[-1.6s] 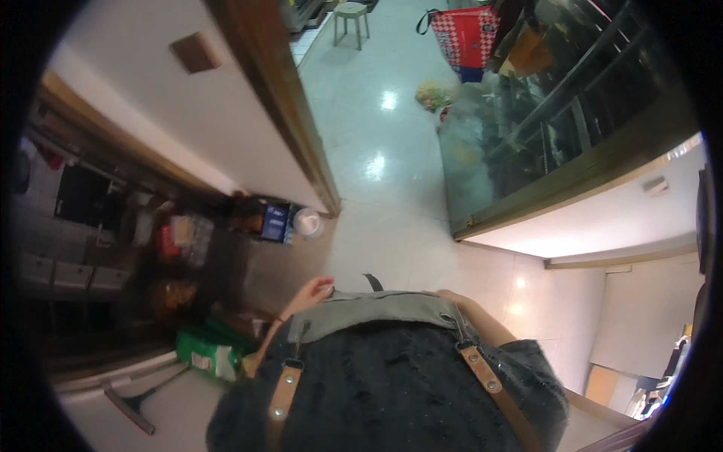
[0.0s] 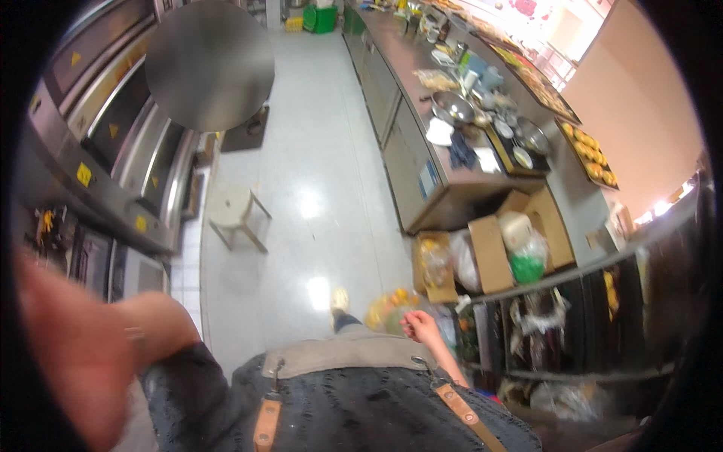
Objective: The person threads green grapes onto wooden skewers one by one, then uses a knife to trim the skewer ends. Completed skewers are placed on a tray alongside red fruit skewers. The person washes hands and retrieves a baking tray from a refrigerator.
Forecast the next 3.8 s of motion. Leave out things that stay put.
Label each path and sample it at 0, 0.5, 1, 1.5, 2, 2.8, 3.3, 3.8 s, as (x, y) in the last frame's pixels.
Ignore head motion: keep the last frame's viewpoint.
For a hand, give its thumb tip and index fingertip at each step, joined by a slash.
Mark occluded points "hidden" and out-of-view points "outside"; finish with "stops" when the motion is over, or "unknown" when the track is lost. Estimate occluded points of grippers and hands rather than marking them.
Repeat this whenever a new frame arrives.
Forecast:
stainless steel refrigerator door: (378, 93) (378, 93) (378, 93) (379, 85) (342, 54) (336, 36) stops
baking tray with yellow sponge cake: hidden hidden hidden hidden (371, 65) (387, 97) (384, 92) (375, 89)
left hand: (78, 386)/(69, 331) (222, 25)/(244, 13) (297, 75)/(294, 76) (313, 77)/(314, 79) (313, 58)/(312, 58) (362, 90)/(363, 90) (384, 92)/(383, 96) (370, 95)/(371, 96)
right hand: (406, 311)/(403, 312) (344, 128)/(342, 122) (376, 121)/(376, 121) (390, 103)/(395, 104) (339, 83)/(340, 79) (398, 116)/(396, 118) (388, 114)/(392, 115) (389, 105)/(387, 108)

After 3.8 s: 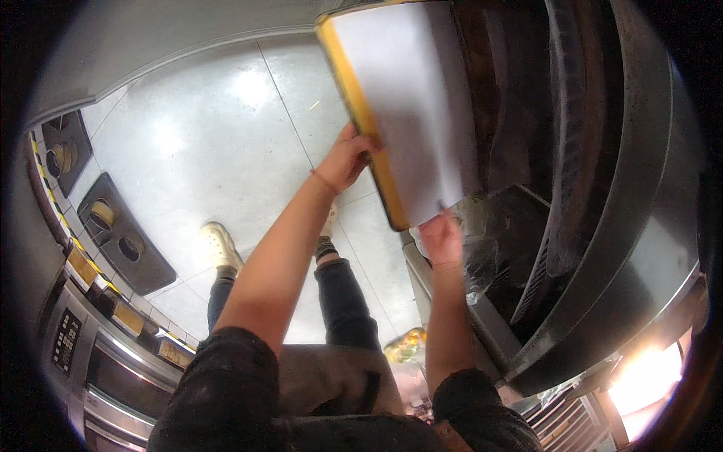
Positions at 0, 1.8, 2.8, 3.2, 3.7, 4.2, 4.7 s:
right hand: (450, 206)/(435, 195) (499, 425)/(494, 386) unknown

